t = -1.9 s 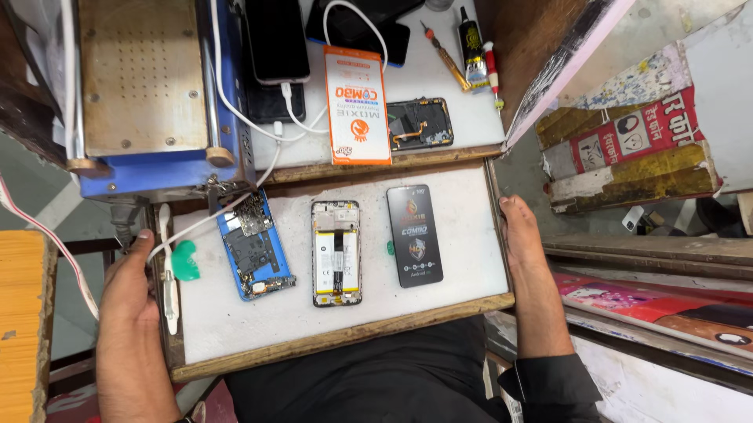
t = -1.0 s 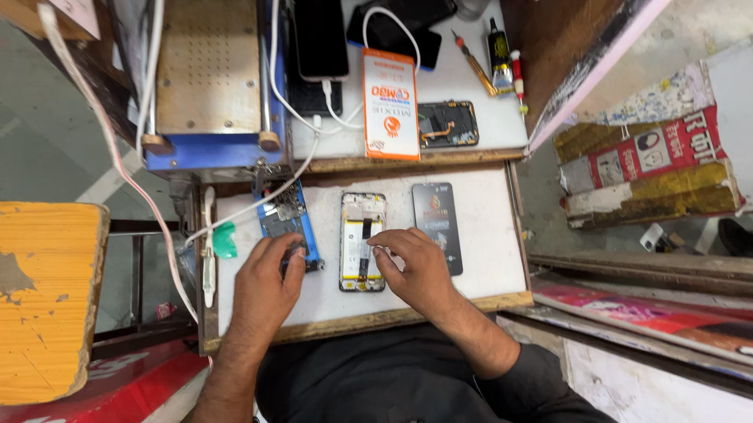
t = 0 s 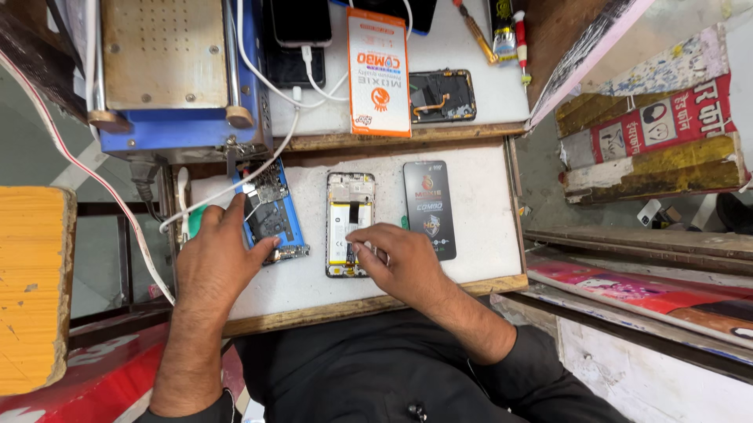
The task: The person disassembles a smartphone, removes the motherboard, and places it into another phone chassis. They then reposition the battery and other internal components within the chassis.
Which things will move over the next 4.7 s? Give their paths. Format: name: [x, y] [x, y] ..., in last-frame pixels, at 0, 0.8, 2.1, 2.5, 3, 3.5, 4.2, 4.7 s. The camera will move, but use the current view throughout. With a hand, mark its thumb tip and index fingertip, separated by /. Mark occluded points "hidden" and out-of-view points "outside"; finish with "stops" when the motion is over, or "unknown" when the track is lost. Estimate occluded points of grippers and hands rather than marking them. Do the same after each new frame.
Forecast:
black plastic motherboard cover: [271, 220] [271, 220] [259, 238] [287, 211] [285, 205] [281, 205] [272, 202] [274, 204]
left hand: [276, 244]/[237, 197] [277, 241]/[247, 194] [261, 228]/[268, 235] [243, 223]/[257, 222] [253, 226]/[250, 215] [245, 230]/[244, 211] [243, 227]/[240, 209] [231, 230]/[239, 209]
right hand: [355, 248]/[350, 238] [367, 254]/[363, 245] [279, 246]/[264, 209] [288, 217]/[275, 211] [289, 210]/[274, 212] [282, 212]/[269, 209] [277, 207]/[265, 210] [276, 210]/[264, 212]

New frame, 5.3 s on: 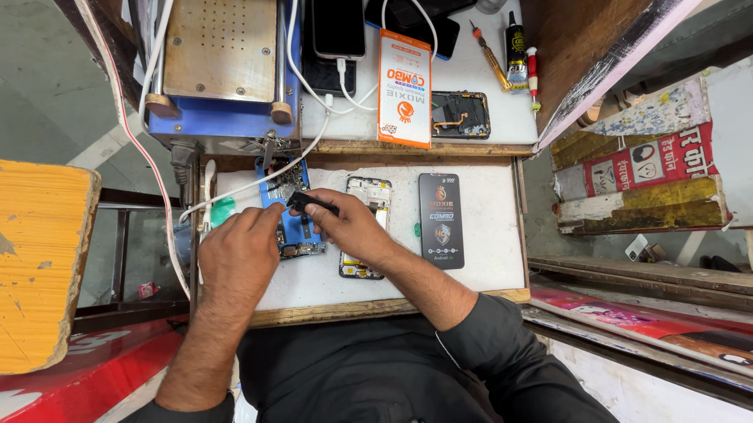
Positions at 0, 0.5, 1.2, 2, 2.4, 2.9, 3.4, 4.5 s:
black plastic motherboard cover: [309, 203] [308, 202] [307, 203] [307, 203] [307, 205] [274, 214] [302, 196] [302, 196]
thin metal tweezers: [284, 210] hidden hidden hidden hidden hidden hidden [313, 265]
left hand: [270, 226]/[277, 206] [272, 223]/[276, 203] [279, 219]/[276, 206] [285, 211]/[276, 205] [287, 220]/[278, 213] [243, 238]/[236, 233] [301, 262]/[299, 253] [270, 226]/[263, 210]
right hand: [307, 210]/[293, 212] [304, 209]/[292, 208] [306, 208]/[292, 211] [305, 209]/[293, 205] [305, 211]/[297, 200] [295, 222]/[264, 193] [400, 232]/[389, 215] [383, 278]/[385, 260]

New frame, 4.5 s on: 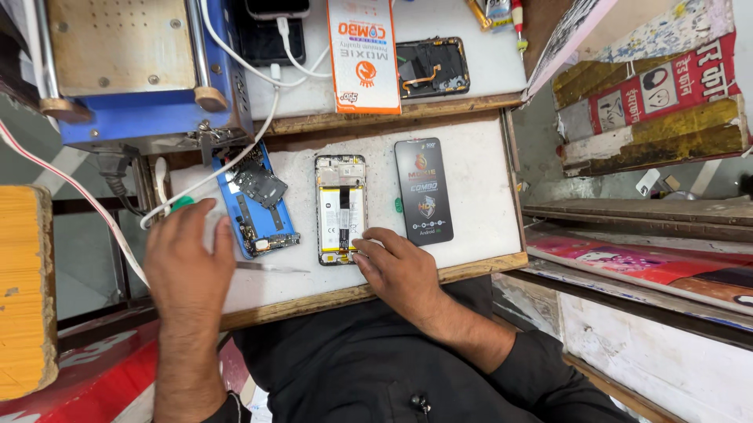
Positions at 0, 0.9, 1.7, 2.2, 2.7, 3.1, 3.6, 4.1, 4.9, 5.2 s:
left hand: [221, 220]/[210, 204] [209, 225]/[200, 203] [212, 229]/[205, 214] [245, 247]/[238, 220] [245, 243]/[242, 226] [325, 270]/[335, 249] [329, 275]/[336, 261] [332, 277]/[340, 264] [345, 268]/[343, 253] [346, 268]/[342, 253]
right hand: [357, 259]/[356, 241] [372, 240]/[367, 226] [399, 186]/[397, 166] [357, 259]/[354, 239] [357, 262]/[357, 243] [369, 265]/[361, 249] [363, 271]/[365, 259] [368, 270]/[370, 258] [371, 271]/[367, 254] [371, 278]/[361, 259]

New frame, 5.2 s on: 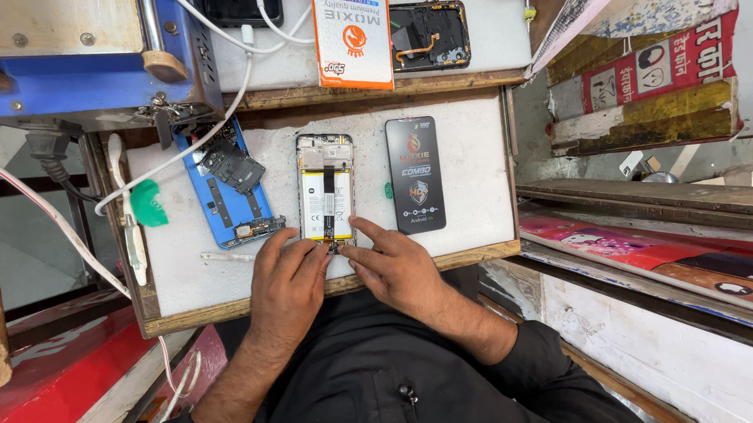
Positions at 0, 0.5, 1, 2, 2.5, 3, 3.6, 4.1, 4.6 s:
left hand: [328, 259]/[323, 244] [327, 270]/[332, 250] [329, 267]/[337, 241] [326, 270]/[336, 245] [320, 268]/[336, 243] [310, 272]/[326, 245] [325, 281]/[324, 251] [267, 248]/[256, 221] [257, 246]/[252, 227]
right hand: [356, 269]/[344, 249] [358, 271]/[345, 247] [362, 270]/[348, 244] [366, 264]/[353, 243] [365, 267]/[351, 244] [355, 268]/[343, 244] [351, 273]/[338, 246] [350, 273]/[337, 244] [360, 277]/[355, 265]

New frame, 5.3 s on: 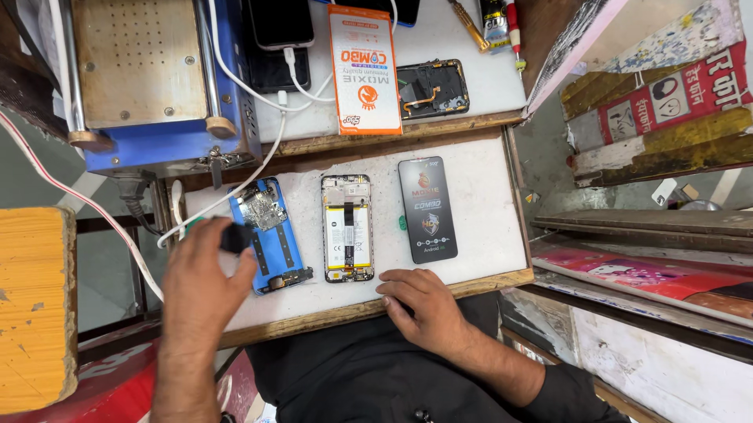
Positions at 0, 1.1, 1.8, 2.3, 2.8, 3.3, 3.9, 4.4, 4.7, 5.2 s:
black plastic motherboard cover: [237, 237] [248, 255] [225, 263] [206, 264] stops
phone motherboard: [262, 209] [240, 213] [333, 252] [357, 263] [354, 258] [357, 263] [350, 260] [350, 241] stops
left hand: [249, 253]/[224, 217] [238, 219]/[232, 209] [234, 283]/[208, 244] [211, 283]/[198, 250] [231, 264]/[223, 245] [233, 205]/[231, 197] [329, 290]/[325, 277] [337, 267]/[332, 256] stops
right hand: [388, 301]/[381, 291] [385, 288]/[378, 279] [350, 254]/[343, 250] [364, 255]/[357, 252] [367, 257]/[359, 229] [365, 263]/[359, 236] [370, 277]/[364, 277] [364, 254]/[368, 217] [355, 257]/[357, 235] [356, 257]/[352, 232]

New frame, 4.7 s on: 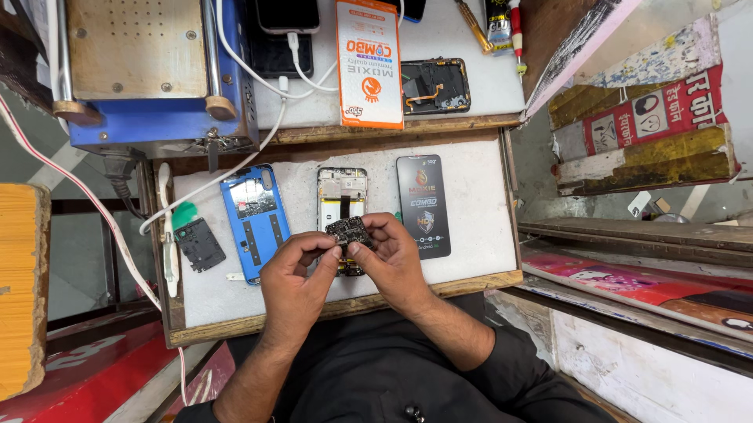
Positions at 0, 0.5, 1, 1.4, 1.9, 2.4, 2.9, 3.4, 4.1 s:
phone motherboard: [349, 234] [350, 230] [358, 233] [357, 237] [355, 233] [352, 225] [354, 245] [352, 252] [358, 259]
left hand: [337, 251]/[332, 240] [340, 250]/[334, 239] [343, 254]/[335, 242] [343, 254]/[336, 243] [336, 251]/[329, 244] [312, 267]/[312, 255] [311, 263]/[309, 247] [316, 259]/[314, 246] [337, 274]/[331, 261]
right hand: [354, 246]/[356, 224] [354, 246]/[351, 221] [356, 245]/[355, 227] [356, 248]/[358, 231] [360, 246]/[356, 229] [358, 238]/[364, 203] [356, 253]/[369, 244] [363, 257]/[369, 267] [362, 263]/[376, 271]

